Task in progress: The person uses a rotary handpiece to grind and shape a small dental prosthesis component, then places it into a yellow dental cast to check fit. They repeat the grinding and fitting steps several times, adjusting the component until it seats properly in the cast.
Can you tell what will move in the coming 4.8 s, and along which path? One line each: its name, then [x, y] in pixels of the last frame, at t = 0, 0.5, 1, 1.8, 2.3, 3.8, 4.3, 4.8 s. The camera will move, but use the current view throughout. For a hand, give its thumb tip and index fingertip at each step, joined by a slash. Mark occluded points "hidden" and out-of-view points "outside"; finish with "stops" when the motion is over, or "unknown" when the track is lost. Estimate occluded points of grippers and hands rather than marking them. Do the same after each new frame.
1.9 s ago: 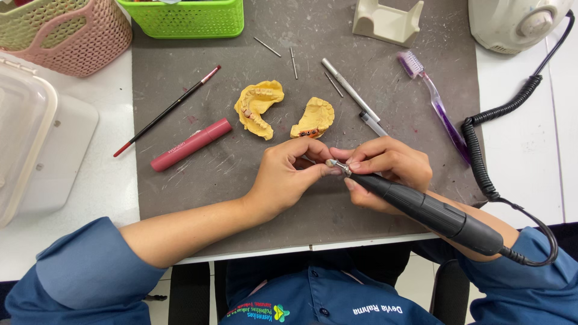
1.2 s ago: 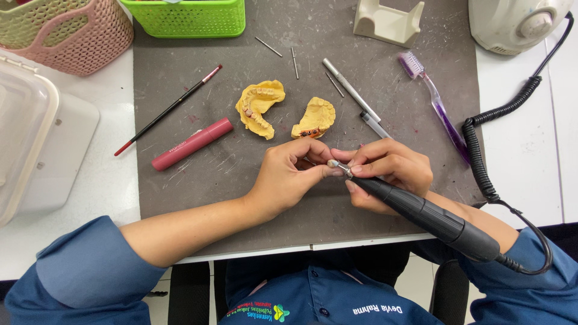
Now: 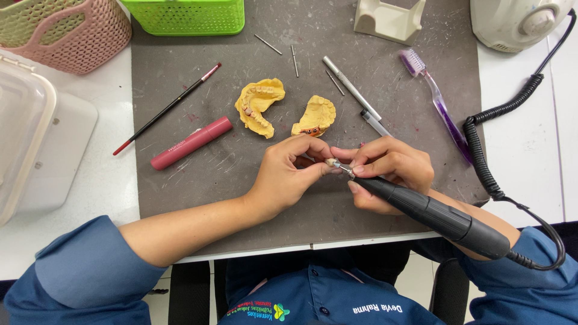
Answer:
black rotary handpiece: [428, 210] [428, 210] [428, 210] [426, 188] [420, 196] [423, 196] [420, 203] [419, 204]
right hand: [351, 179]/[360, 170] [350, 179]/[360, 169] [351, 178]/[360, 166] [353, 172]/[363, 159] [343, 174]/[353, 163] [345, 171]/[357, 158] [344, 176]/[355, 165] [344, 176]/[354, 165]

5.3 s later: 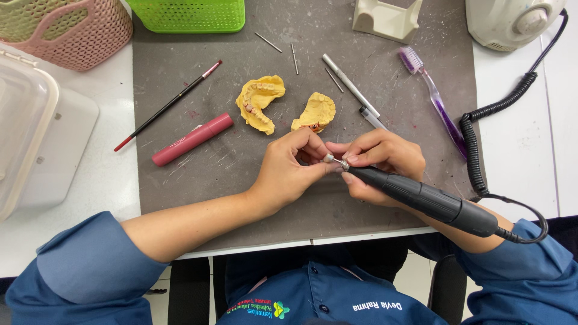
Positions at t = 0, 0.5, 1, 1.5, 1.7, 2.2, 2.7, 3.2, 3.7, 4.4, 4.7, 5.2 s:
black rotary handpiece: [419, 196] [418, 199] [417, 203] [416, 203] [416, 204] [420, 198] [418, 202] [418, 199] [431, 186] stops
left hand: [336, 166]/[322, 158] [337, 169]/[322, 160] [336, 168]/[321, 160] [336, 166]/[320, 160] [336, 167]/[320, 161] [338, 168]/[320, 161] [336, 165]/[318, 160] [334, 165]/[321, 160] [337, 164]/[329, 155] stops
right hand: [344, 170]/[356, 160] [344, 173]/[355, 160] [344, 173]/[356, 162] [342, 174]/[353, 164] [341, 174]/[353, 164] [345, 169]/[358, 158] [342, 174]/[353, 164] [342, 172]/[353, 161] [354, 165]/[366, 152] stops

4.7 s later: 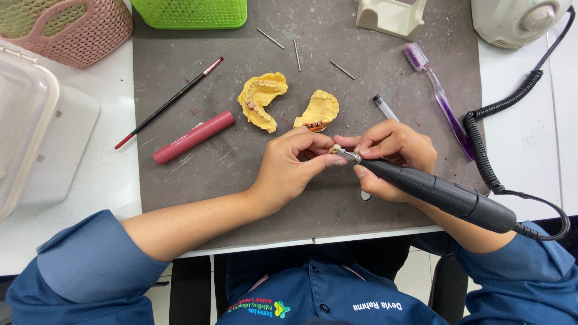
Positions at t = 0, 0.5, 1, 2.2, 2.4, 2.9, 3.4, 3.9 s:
small tooth-colored dental crown: [334, 148] [334, 148] [333, 148] [324, 154] stops
left hand: [338, 161]/[335, 151] [337, 161]/[335, 151] [336, 159]/[335, 150] [333, 160]/[315, 155] [332, 158]/[317, 153] stops
right hand: [357, 165]/[368, 152] [355, 165]/[368, 153] [355, 165]/[366, 154] [348, 168]/[357, 157] stops

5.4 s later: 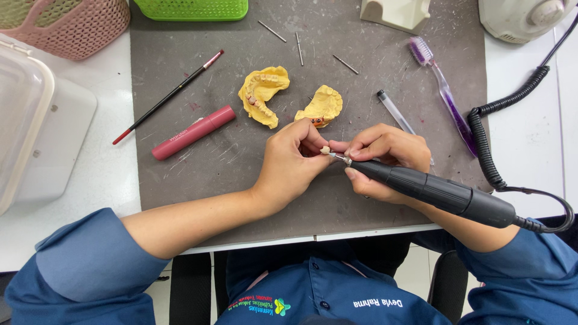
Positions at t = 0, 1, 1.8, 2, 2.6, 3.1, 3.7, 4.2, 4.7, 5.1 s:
black rotary handpiece: [429, 189] [426, 189] [427, 189] [427, 184] [419, 193] [418, 193] [418, 193] [422, 190] [433, 182] [435, 178]
small tooth-colored dental crown: [325, 149] [324, 150] [324, 150] [325, 150] [325, 149] [326, 149] [327, 149] [327, 150] [329, 145] [335, 141]
left hand: [331, 153]/[320, 149] [333, 152]/[320, 149] [333, 152]/[320, 148] [336, 152]/[320, 150] [336, 150]/[322, 148] [335, 150]/[320, 147] [336, 149]/[322, 147] [335, 149]/[323, 148] [340, 154]/[324, 147] [337, 150]/[340, 136]
right hand: [347, 167]/[358, 157] [347, 166]/[356, 156] [347, 166]/[357, 155] [349, 160]/[360, 148] [341, 167]/[351, 155] [342, 167]/[352, 154] [342, 166]/[351, 155] [344, 164]/[353, 153] [359, 157]/[369, 143] [361, 150]/[374, 137]

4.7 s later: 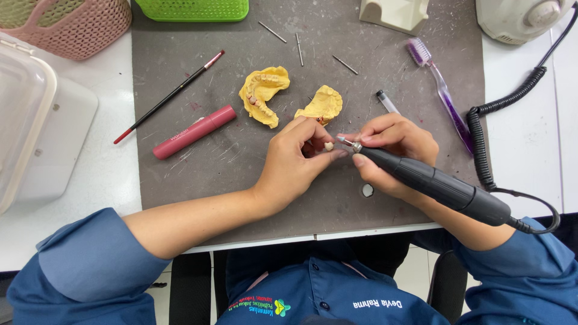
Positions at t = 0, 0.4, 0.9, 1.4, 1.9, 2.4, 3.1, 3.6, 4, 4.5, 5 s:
black rotary handpiece: [432, 181] [434, 177] [420, 190] [419, 192] [418, 195] [422, 191] [418, 199] [417, 197] [425, 192] stops
left hand: [339, 154]/[324, 147] [337, 151]/[339, 137] [334, 150]/[335, 143] [337, 152]/[337, 143] [337, 154]/[335, 146] [338, 154]/[337, 145] [336, 153]/[335, 144] stops
right hand: [358, 157]/[369, 143] [361, 150]/[373, 137] [347, 162]/[360, 150] [347, 159]/[360, 149] [347, 158]/[361, 149] [349, 157]/[364, 145] [346, 165]/[360, 154] stops

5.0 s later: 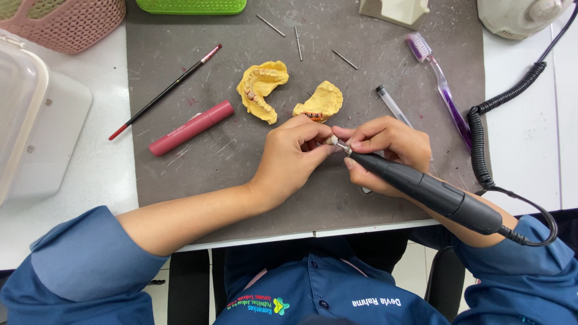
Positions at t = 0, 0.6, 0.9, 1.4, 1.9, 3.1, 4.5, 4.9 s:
black rotary handpiece: [423, 187] [424, 186] [423, 188] [426, 185] [426, 183] [423, 190] [421, 199] [503, 124]
left hand: [334, 148]/[333, 136] [337, 149]/[334, 138] [338, 148]/[332, 139] [339, 150]/[334, 139] [335, 150]/[328, 145] [339, 150]/[332, 144] [332, 142]/[332, 135] [332, 141]/[340, 121]
right hand: [348, 158]/[360, 148] [349, 155]/[361, 145] [349, 159]/[362, 148] [352, 154]/[364, 144] [350, 154]/[363, 143] [349, 158]/[363, 147] [351, 167]/[365, 154] [424, 99]/[424, 108]

